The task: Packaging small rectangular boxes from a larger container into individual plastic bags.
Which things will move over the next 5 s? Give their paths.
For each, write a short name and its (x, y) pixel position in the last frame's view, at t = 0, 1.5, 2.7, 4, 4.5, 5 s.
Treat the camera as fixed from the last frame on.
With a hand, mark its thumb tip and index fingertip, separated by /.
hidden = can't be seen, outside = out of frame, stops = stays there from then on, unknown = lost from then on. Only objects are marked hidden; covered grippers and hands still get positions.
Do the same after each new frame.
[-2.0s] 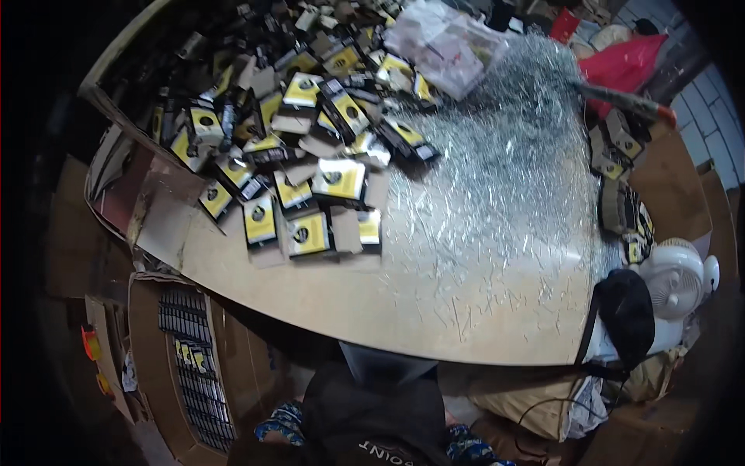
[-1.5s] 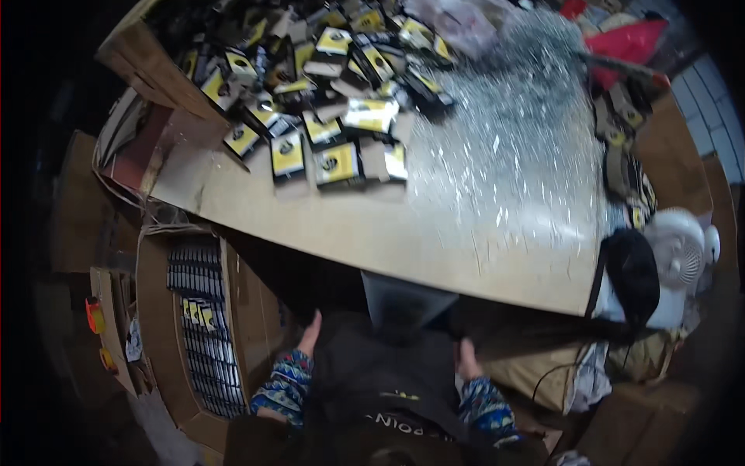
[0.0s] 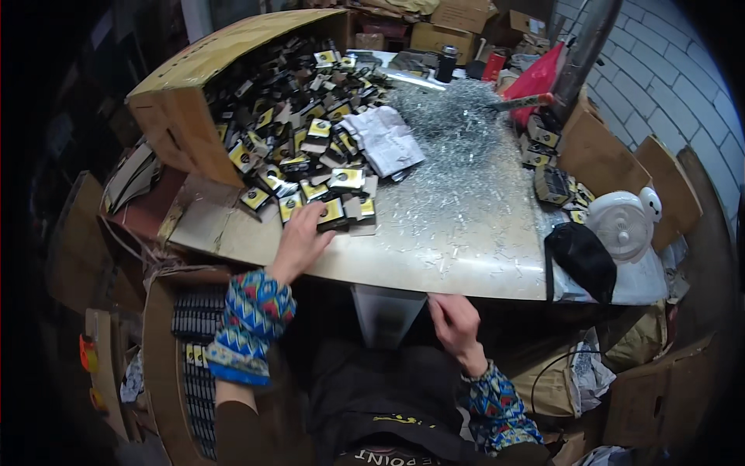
small black and yellow box: (331, 213) (376, 371) (369, 361) (386, 326) (376, 327) (370, 325)
left hand: (329, 233)/(324, 204) (379, 357)/(376, 352) (379, 374)/(362, 338) (399, 341)/(376, 310) (382, 334)/(365, 308) (383, 337)/(363, 313)
right hand: (433, 299)/(433, 293) (377, 271)/(387, 247) (384, 369)/(381, 357) (400, 331)/(401, 319) (384, 328)/(382, 317) (376, 331)/(376, 316)

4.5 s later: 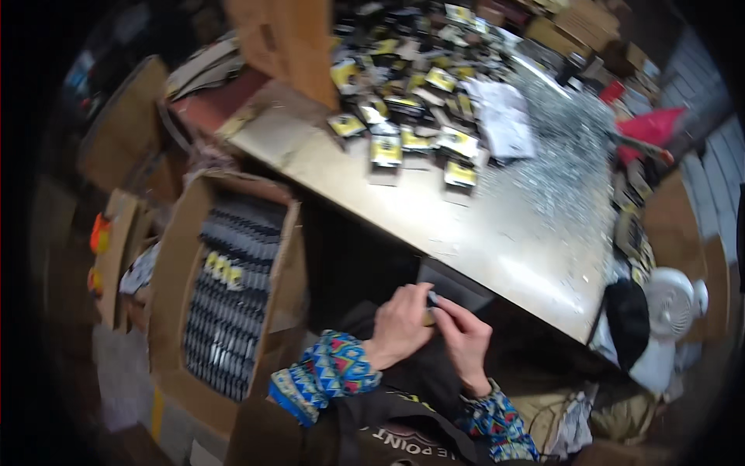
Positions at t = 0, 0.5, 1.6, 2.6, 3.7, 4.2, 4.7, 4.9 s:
small black and yellow box: (431, 306) (416, 305) (423, 308) (425, 302) (500, 251) (371, 178) (249, 121) (249, 121)
left hand: (431, 315)/(427, 282) (430, 317)/(421, 286) (438, 318)/(426, 284) (440, 307)/(433, 283) (456, 274)/(452, 244) (251, 117)/(240, 108) (444, 164)/(462, 133) (443, 156)/(447, 128)
right hand: (438, 311)/(440, 298) (430, 312)/(436, 296) (443, 317)/(444, 312) (440, 311)/(446, 293) (506, 264)/(515, 242) (524, 240)/(531, 225) (509, 227)/(514, 209) (486, 222)/(492, 198)

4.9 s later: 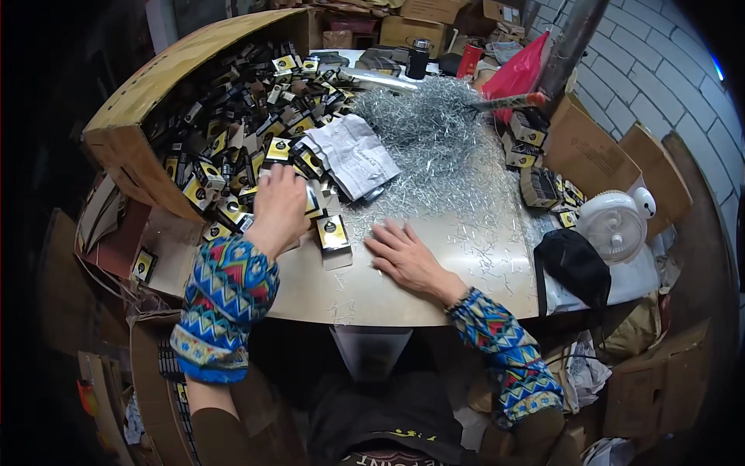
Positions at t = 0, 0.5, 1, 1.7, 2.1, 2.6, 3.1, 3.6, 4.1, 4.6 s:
small black and yellow box: (307, 200) (334, 255) (360, 394) (368, 392) (355, 399) (362, 373) (365, 357) stops
left hand: (309, 222)/(301, 193) (336, 255)/(328, 240) (357, 383)/(352, 376) (387, 395)/(359, 376) (369, 400)/(349, 383) (387, 384)/(346, 346) (381, 364)/(354, 335) (384, 363)/(352, 336) (383, 362)/(346, 333) (389, 365)/(350, 335)
right hand: (380, 259)/(376, 233) (376, 262)/(370, 242) (347, 302)/(350, 275) (376, 387)/(363, 376) (377, 394)/(365, 380) (377, 368)/(374, 360) (380, 359)/(374, 341) (375, 356)/(373, 341) (393, 338)/(386, 332) (383, 360)/(384, 333)

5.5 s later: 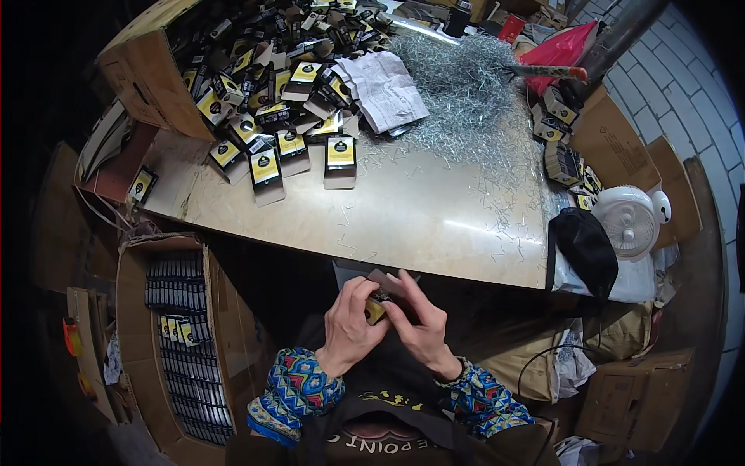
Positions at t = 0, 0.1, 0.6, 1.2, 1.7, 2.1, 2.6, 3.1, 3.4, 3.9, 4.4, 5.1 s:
small black and yellow box: (376, 304) (369, 299) (366, 297) (288, 195) (158, 184) stops
small black and yellow box: (340, 155) (340, 155) (340, 155) (340, 155) (340, 155) (366, 174) (300, 281) (360, 345) (358, 348) (356, 337) (352, 334) (357, 295)
left hand: (390, 311)/(369, 274) (385, 308)/(362, 277) (378, 308)/(361, 282) (287, 201)/(284, 189) (302, 168)/(326, 147) (352, 187)/(353, 161) (286, 254)/(302, 246) (361, 333)/(360, 327) (364, 341)/(359, 326) (373, 347)/(351, 326) (368, 346)/(345, 306) (374, 308)/(350, 271)
right hand: (384, 306)/(386, 287) (382, 308)/(379, 292) (377, 305)/(375, 294) (428, 230)/(425, 213) (425, 180)/(426, 165) (454, 209)/(460, 186) (422, 193)/(424, 172) (359, 260)/(371, 230) (393, 297)/(376, 278) (370, 347)/(356, 325) (375, 324)/(369, 313) (377, 297)/(379, 277)

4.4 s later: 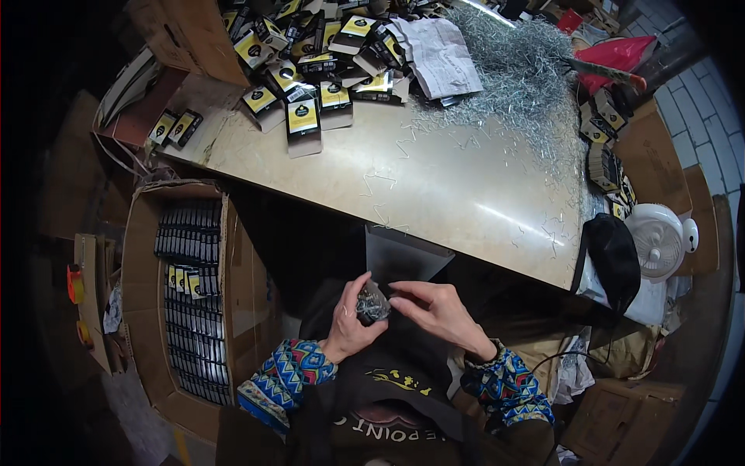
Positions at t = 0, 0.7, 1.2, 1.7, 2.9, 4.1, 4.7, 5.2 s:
small black and yellow box: (372, 306) (390, 267) (395, 262) (390, 259) (408, 249) (397, 251) stops
left hand: (385, 321)/(368, 275) (399, 281)/(380, 239) (400, 276)/(384, 236) (406, 274)/(380, 224) (416, 268)/(395, 215) (410, 265)/(379, 214) (407, 268)/(385, 223) (411, 270)/(386, 227)
right hand: (398, 299)/(393, 287) (407, 272)/(413, 251) (415, 258)/(416, 252) (408, 273)/(409, 250) (433, 228)/(429, 222) (420, 250)/(418, 232) (413, 245)/(415, 250) (419, 248)/(424, 244)

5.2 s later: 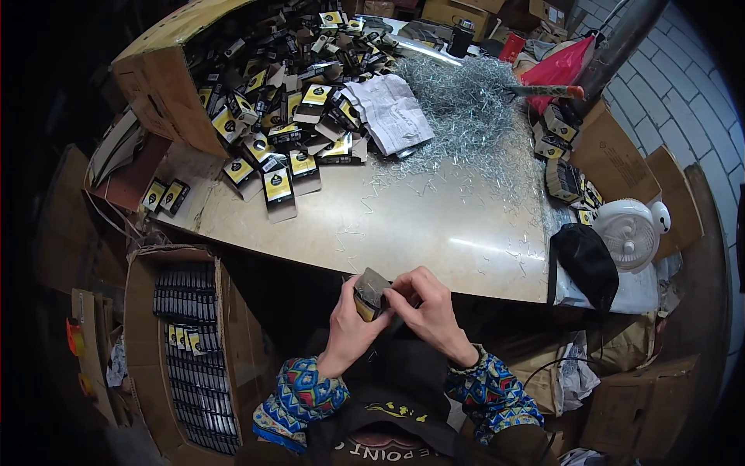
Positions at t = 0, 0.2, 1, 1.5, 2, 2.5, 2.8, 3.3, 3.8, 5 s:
small black and yellow box: (369, 298) (372, 301) (389, 288) (376, 295) (373, 302) (374, 298) (383, 292) (200, 198) (154, 195) (169, 192)
small black and yellow box: (278, 186) (278, 186) (278, 186) (278, 186) (278, 186) (278, 186) (278, 186) (278, 186) (278, 186) (304, 279)
left hand: (389, 311)/(361, 276) (380, 314)/(362, 272) (393, 314)/(363, 265) (390, 309)/(362, 269) (393, 309)/(362, 277) (386, 307)/(365, 280) (390, 300)/(367, 266) (223, 182)/(216, 191) (178, 195)/(162, 190) (315, 270)/(312, 248)
right hand: (391, 290)/(395, 285) (388, 295)/(388, 289) (421, 264)/(418, 257) (390, 294)/(383, 279) (383, 302)/(382, 279) (382, 299)/(381, 285) (421, 281)/(414, 266) (433, 245)/(432, 230) (426, 250)/(422, 239) (407, 238)/(408, 212)

